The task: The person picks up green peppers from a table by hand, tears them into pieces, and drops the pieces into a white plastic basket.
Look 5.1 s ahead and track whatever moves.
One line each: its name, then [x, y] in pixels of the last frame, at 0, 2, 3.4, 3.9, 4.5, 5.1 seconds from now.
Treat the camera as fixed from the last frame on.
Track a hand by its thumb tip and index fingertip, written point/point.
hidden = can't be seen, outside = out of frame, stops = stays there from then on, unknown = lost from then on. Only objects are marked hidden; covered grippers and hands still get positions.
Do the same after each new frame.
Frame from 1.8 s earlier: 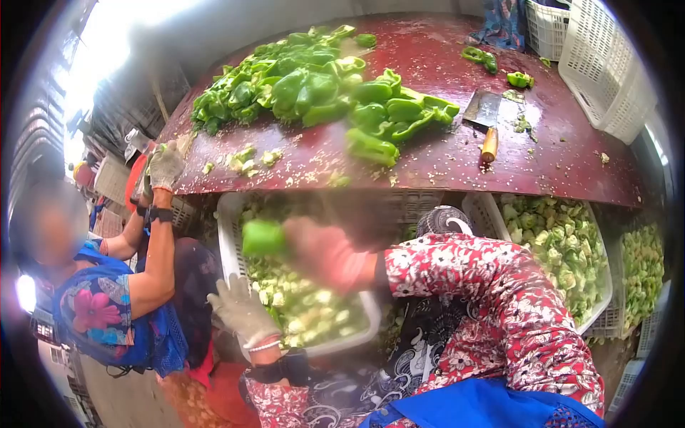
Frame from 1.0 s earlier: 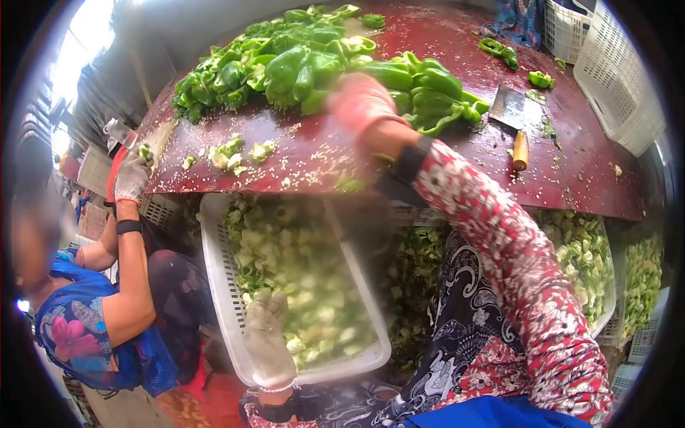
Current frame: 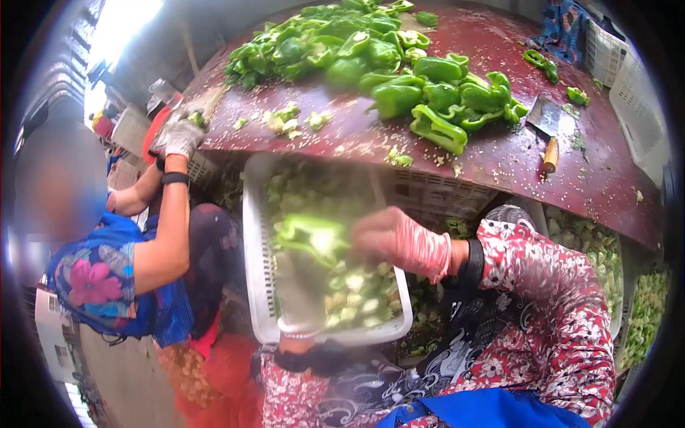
green pepper piece with pale core: [311, 236] [339, 241] hidden hidden hidden hidden
long green pepper half: hidden hidden [313, 217] [329, 252] [298, 275] [336, 298]
left hand: [275, 254]/[302, 234] [308, 245]/[324, 221] [334, 251]/[313, 220] [337, 268]/[316, 240] [260, 255]/[292, 236] [342, 277]/[347, 253]
right hand: [356, 248]/[346, 252] [378, 229]/[358, 211] [330, 222]/[331, 201] [356, 268]/[327, 221] [347, 215]/[343, 196] [345, 272]/[350, 260]

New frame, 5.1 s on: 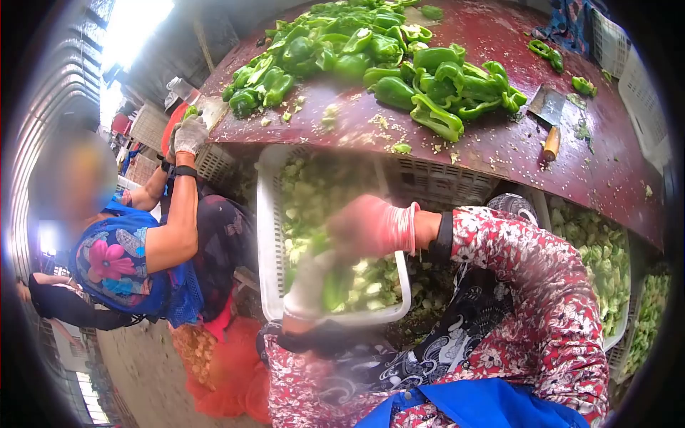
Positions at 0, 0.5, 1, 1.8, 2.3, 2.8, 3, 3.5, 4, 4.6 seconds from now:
long green pepper half: [331, 273] [303, 256] [419, 57] hidden hidden hidden hidden hidden hidden hidden
large green pepper half: [394, 93] [394, 93] [394, 93] [374, 93] [311, 237] [347, 260] [347, 258] [345, 266] [349, 274] [347, 285]
left hand: [335, 252]/[343, 232] [284, 247]/[301, 219] [315, 239]/[324, 221] [336, 257]/[336, 236] [265, 227]/[298, 205] [341, 239]/[340, 225] [350, 242]/[338, 226] [346, 249]/[338, 232] [349, 259]/[345, 241] [348, 271]/[346, 244]
right hand: [340, 249]/[345, 238] [337, 249]/[339, 239] [437, 70]/[447, 66] [389, 97]/[381, 80] [325, 241]/[311, 229] [361, 266]/[349, 236] [363, 264]/[351, 234] [353, 264]/[350, 238] [359, 268]/[356, 251] [356, 257]/[351, 251]

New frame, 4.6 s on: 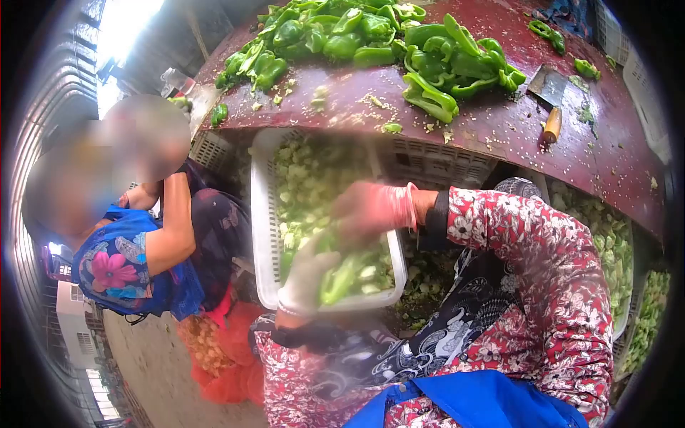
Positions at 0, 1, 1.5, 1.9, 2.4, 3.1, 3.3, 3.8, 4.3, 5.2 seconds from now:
large green pepper half: [336, 270] [290, 211] [442, 33] [455, 39] stops
narrow green pepper piece: [375, 57] [375, 57] [375, 57] [366, 62] [356, 68] [305, 222] [310, 219] [323, 231] [292, 225] [421, 35]
left hand: [335, 255]/[335, 227] [246, 228]/[270, 207] [287, 227]/[300, 213] [313, 219]/[326, 212] [292, 219]/[310, 214] [299, 219]/[309, 209] [325, 229]/[317, 203] [324, 244]/[318, 209] [265, 225]/[273, 206] [307, 220]/[312, 211]
right hand: [345, 241]/[340, 234] [327, 201]/[329, 183] [468, 43]/[465, 17] [375, 64]/[378, 49] [361, 71]/[370, 68] [324, 221]/[317, 208] [333, 225]/[322, 202] [335, 215]/[326, 206] [309, 252]/[313, 234] [362, 58]/[364, 50]

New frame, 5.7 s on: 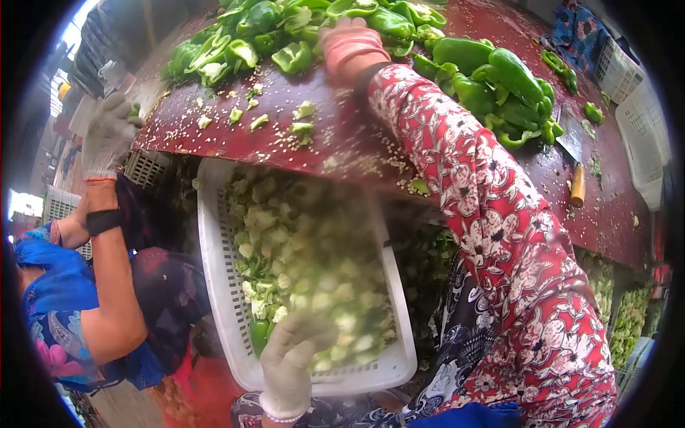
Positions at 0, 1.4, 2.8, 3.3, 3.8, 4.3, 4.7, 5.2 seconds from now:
wide hollow green pepper half: hidden [312, 328] [301, 320] [309, 315] [268, 305] [219, 334] [198, 359] [224, 342]
left hand: [307, 341]/[305, 311] [348, 371]/[332, 345] [305, 325]/[290, 329] [322, 330]/[309, 325] [299, 340]/[287, 325] [237, 354]/[227, 342] [205, 376]/[200, 364] [232, 361]/[218, 352]
right hand: [336, 66]/[332, 42] [392, 372]/[371, 335] [348, 360]/[344, 337] [351, 345]/[348, 326] [333, 375]/[322, 346] [285, 332]/[293, 312] [303, 346]/[306, 308] [332, 333]/[305, 307]

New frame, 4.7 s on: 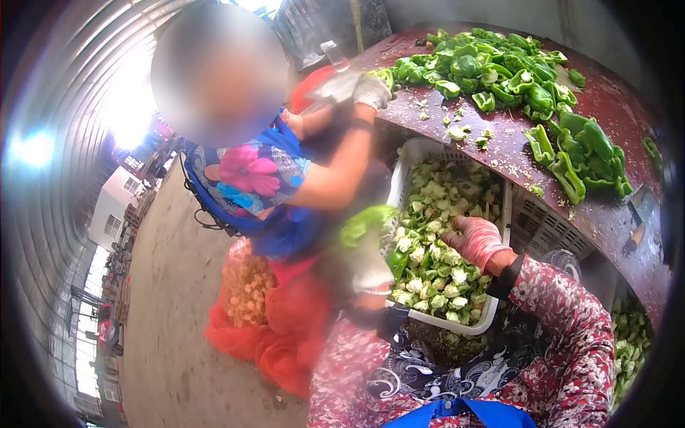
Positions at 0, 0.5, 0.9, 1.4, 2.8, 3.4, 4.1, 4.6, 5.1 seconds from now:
wide hollow green pepper half: [367, 224] [392, 223] [388, 222] [417, 224] [495, 146] stops
long light green pepper piece: hidden hidden hidden hidden hidden [454, 160] [445, 228] [433, 227] [422, 220]
left hand: [377, 223]/[375, 218] [404, 221]/[396, 215] [398, 223]/[393, 217] [424, 236]/[421, 223] [451, 216]/[447, 218] [449, 209]/[452, 212] [461, 234]/[453, 224] [445, 230]/[438, 229] [435, 216]/[431, 209]
right hand: [445, 237]/[455, 222] [462, 241]/[455, 221] [458, 235]/[459, 225] [452, 231]/[450, 206] [533, 112]/[536, 105] [498, 176]/[497, 159] [471, 247]/[477, 242] [466, 246]/[468, 236] [470, 233]/[468, 219]

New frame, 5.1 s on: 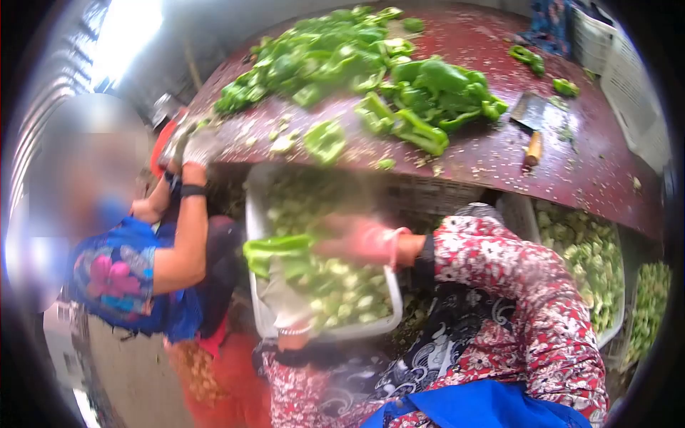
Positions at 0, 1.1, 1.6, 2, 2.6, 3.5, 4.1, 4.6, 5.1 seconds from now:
long light green pepper piece: [278, 255] [339, 123] stops
long hollow green pepper half: hidden hidden hidden [360, 63] [313, 81] [290, 257] [298, 257] [267, 257] [305, 260]
left hand: [274, 256]/[272, 247] [299, 242]/[306, 244] [310, 241]/[313, 241] [311, 245]/[315, 243] [310, 255]/[313, 249] [297, 262]/[290, 253] [301, 262]/[294, 256] [268, 264]/[260, 250] [315, 266]/[303, 256]
right hand: [322, 252]/[319, 235] [356, 96]/[358, 88] [368, 86]/[370, 77] [359, 83]/[363, 75] [325, 95]/[335, 85] [331, 263]/[334, 246] [324, 251]/[322, 226] [331, 256]/[330, 237] [329, 250]/[328, 235]

